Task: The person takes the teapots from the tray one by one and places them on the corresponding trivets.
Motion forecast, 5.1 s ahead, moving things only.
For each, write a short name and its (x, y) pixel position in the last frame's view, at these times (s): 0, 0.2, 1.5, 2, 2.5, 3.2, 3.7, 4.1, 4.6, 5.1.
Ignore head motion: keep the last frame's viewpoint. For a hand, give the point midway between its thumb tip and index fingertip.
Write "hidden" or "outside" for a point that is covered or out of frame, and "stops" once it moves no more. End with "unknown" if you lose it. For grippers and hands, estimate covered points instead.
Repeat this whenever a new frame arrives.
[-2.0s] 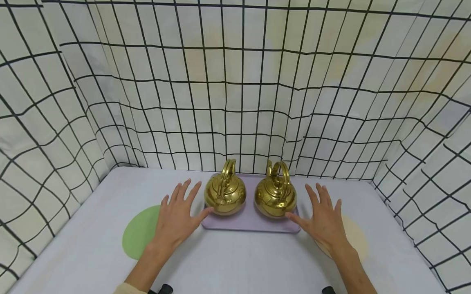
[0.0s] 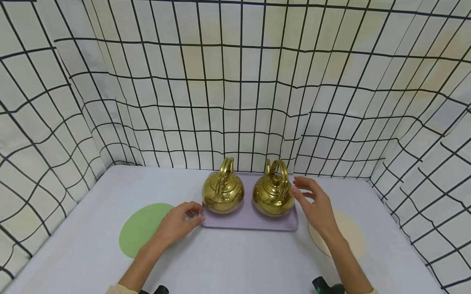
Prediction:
gold teapot: (274, 194) (274, 194) (274, 194) (273, 194) (273, 194) (282, 192) (289, 192) (297, 193) (307, 197) (317, 202)
right hand: (284, 183) (283, 181) (276, 179) (274, 181) (274, 182) (284, 181) (292, 181) (300, 183) (312, 186) (322, 192)

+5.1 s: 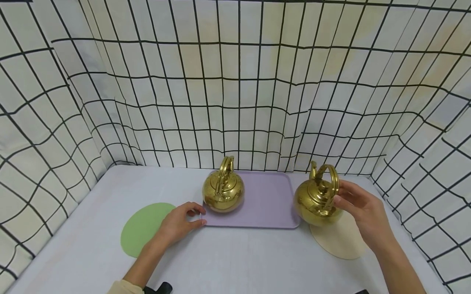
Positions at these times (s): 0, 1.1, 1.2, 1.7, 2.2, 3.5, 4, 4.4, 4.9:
gold teapot: (318, 200) (334, 211) (336, 212) (342, 217) (342, 220) stops
right hand: (323, 190) (344, 201) (345, 202) (350, 209) (352, 211) (361, 192) (336, 184) (312, 187) (290, 193)

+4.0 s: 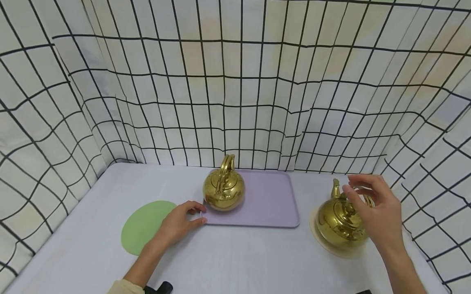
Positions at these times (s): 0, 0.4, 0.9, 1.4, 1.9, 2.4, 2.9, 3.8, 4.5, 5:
right hand: (337, 184) (314, 186) (291, 192) (281, 196) (272, 202) (268, 210) (266, 213) (266, 216) stops

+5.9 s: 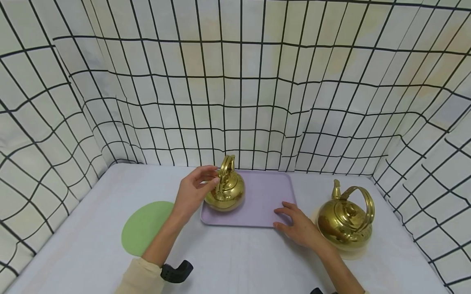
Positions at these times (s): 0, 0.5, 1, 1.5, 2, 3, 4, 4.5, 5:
gold teapot: (224, 189) (225, 189) (225, 189) (223, 190) (216, 188) (200, 193) (189, 199) (177, 200) (164, 202)
left hand: (210, 174) (213, 174) (214, 175) (211, 174) (203, 173) (184, 176) (170, 180) (156, 183) (142, 185)

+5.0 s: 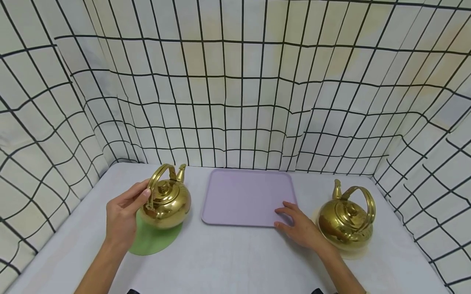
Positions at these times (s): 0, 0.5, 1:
gold teapot: (165, 202) (157, 209) (154, 213)
left hand: (143, 184) (134, 190) (128, 195)

